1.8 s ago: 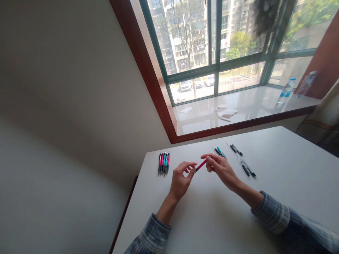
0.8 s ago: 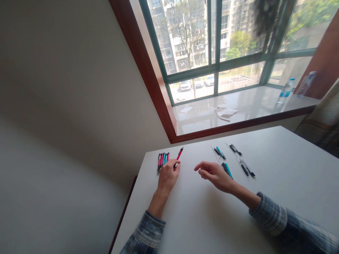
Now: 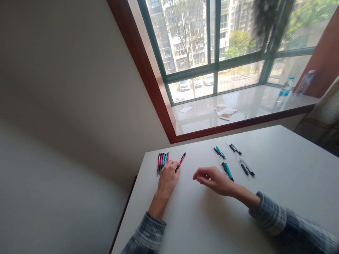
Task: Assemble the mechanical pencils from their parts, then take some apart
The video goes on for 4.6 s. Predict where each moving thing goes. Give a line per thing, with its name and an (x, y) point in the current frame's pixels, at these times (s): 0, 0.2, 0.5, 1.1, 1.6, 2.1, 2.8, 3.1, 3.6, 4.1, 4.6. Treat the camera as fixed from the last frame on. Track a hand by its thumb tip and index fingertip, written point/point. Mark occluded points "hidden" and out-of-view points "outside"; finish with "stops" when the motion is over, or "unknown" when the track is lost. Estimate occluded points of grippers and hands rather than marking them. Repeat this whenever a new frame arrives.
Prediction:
pink mechanical pencil: (181, 162) (180, 161) (181, 160) (174, 156) (170, 156) (169, 156) (168, 160) stops
left hand: (177, 168)/(181, 167) (176, 168)/(180, 168) (176, 168)/(181, 168) (172, 164)/(175, 162) (170, 163)/(172, 162) (172, 162)/(172, 162) (200, 156)/(200, 159) (200, 157)/(200, 159) (198, 159)/(199, 160) stops
right hand: (197, 178)/(194, 181) (198, 179)/(194, 183) (198, 179)/(194, 183) (198, 182)/(194, 185) (197, 183)/(194, 186) (204, 168)/(201, 171) (223, 154)/(220, 152) (221, 154)/(218, 152) (212, 147)/(212, 146) (207, 147)/(209, 149) (217, 142)/(216, 142)

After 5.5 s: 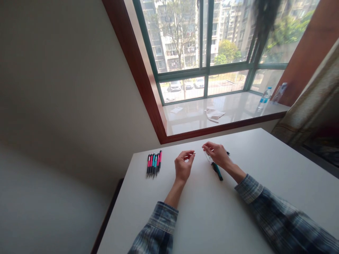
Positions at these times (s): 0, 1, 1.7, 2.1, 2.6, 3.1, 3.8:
black pencil grip section: hidden (209, 153) (206, 152) (204, 157) stops
small metal pencil tip: (194, 153) hidden (197, 156) (201, 158) stops
left hand: (195, 154)/(195, 152) (195, 155)/(194, 153) (198, 156)/(198, 156) (202, 158)/(200, 157) stops
right hand: (203, 147)/(203, 150) (210, 153)/(212, 155) (208, 153)/(208, 153) (207, 158)/(206, 156) (207, 158)/(206, 157) (207, 158)/(206, 156) (207, 156)/(209, 158)

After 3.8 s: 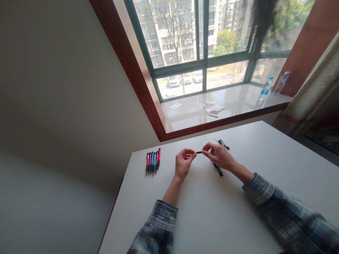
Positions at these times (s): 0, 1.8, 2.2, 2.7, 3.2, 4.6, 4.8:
teal pencil barrel: hidden (211, 148) (211, 148) (211, 148) (211, 145) (196, 156) (194, 160)
black pencil grip section: (199, 152) hidden (187, 158) (188, 157) (189, 157) hidden (188, 157)
right hand: (203, 151)/(205, 153) (211, 147)/(211, 148) (208, 152)/(208, 151) (210, 147)/(211, 149) (210, 148)/(212, 150) (199, 153)/(200, 154) (202, 149)/(200, 147)

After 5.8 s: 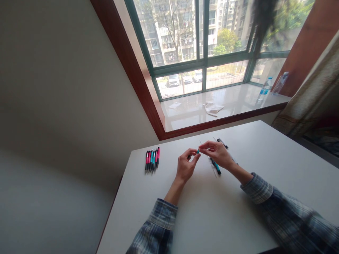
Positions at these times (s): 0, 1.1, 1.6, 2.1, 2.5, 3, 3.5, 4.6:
teal pencil barrel: (197, 153) (187, 151) (187, 151) (188, 152) (186, 152) (188, 154) (196, 158) (193, 162)
thin pencil refill tube: hidden (200, 146) (197, 148) (197, 150) (194, 147) (195, 154) (203, 160) (199, 162)
left hand: (200, 154)/(200, 153) (192, 149)/(191, 153) (192, 149)/(190, 153) (194, 150)/(191, 153) (194, 148)/(194, 148) (195, 149)/(194, 155) (205, 157)/(202, 163) (201, 159)/(199, 164)
right hand: (200, 150)/(199, 149) (205, 149)/(201, 145) (204, 148)/(200, 146) (205, 149)/(199, 147) (200, 150)/(196, 148) (205, 146)/(204, 143) (209, 147)/(204, 146) (219, 153)/(217, 153)

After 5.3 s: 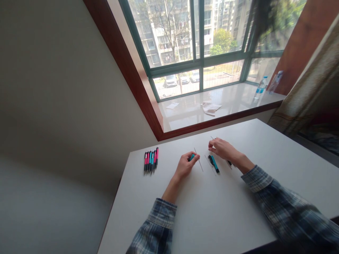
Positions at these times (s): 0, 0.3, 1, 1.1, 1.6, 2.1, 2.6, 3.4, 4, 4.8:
thin pencil refill tube: (199, 159) (201, 162) (202, 162) (201, 162) (201, 161) (200, 161) (199, 159) (202, 145) (200, 145) (199, 146)
left hand: (200, 155)/(198, 161) (203, 159)/(201, 164) (205, 160)/(202, 164) (205, 160)/(202, 164) (204, 159)/(202, 163) (203, 157)/(201, 161) (202, 156)/(200, 160) (199, 160)/(197, 159) (201, 153)/(202, 155) (201, 155)/(200, 155)
right hand: (209, 148)/(210, 150) (206, 141)/(204, 141) (201, 146)/(199, 145) (201, 146)/(199, 145) (200, 148)/(198, 146) (200, 149)/(197, 145) (200, 154)/(198, 156) (205, 141)/(203, 141) (201, 146)/(200, 148) (199, 148)/(199, 150)

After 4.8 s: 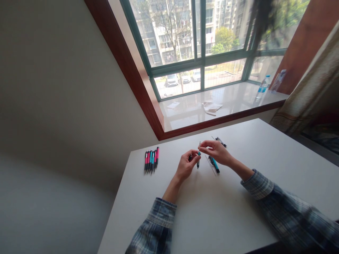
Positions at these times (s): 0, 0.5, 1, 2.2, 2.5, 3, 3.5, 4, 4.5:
teal pencil barrel: (199, 159) (192, 153) (193, 151) (194, 153) (196, 154) (197, 155) (196, 154) (195, 154) (194, 156)
black pencil grip section: (191, 158) hidden hidden (208, 137) (208, 138) (208, 138) (206, 140) (201, 147) (202, 148)
thin pencil refill tube: (200, 147) (188, 142) (186, 138) (198, 146) (200, 147) (201, 148) (200, 148) hidden hidden
small metal pencil tip: hidden hidden hidden (212, 132) (213, 133) (213, 133) (210, 134) (204, 143) (206, 145)
left hand: (202, 156)/(200, 156) (193, 150)/(194, 149) (191, 144)/(194, 145) (195, 153)/(197, 154) (197, 155)/(199, 156) (198, 155)/(199, 156) stops
right hand: (199, 149)/(199, 151) (199, 149)/(197, 150) (196, 152)/(196, 153) (208, 139)/(207, 138) (208, 139)/(206, 137) (208, 139)/(206, 137) (207, 141)/(204, 139) (202, 149)/(199, 149) (200, 150)/(202, 152)

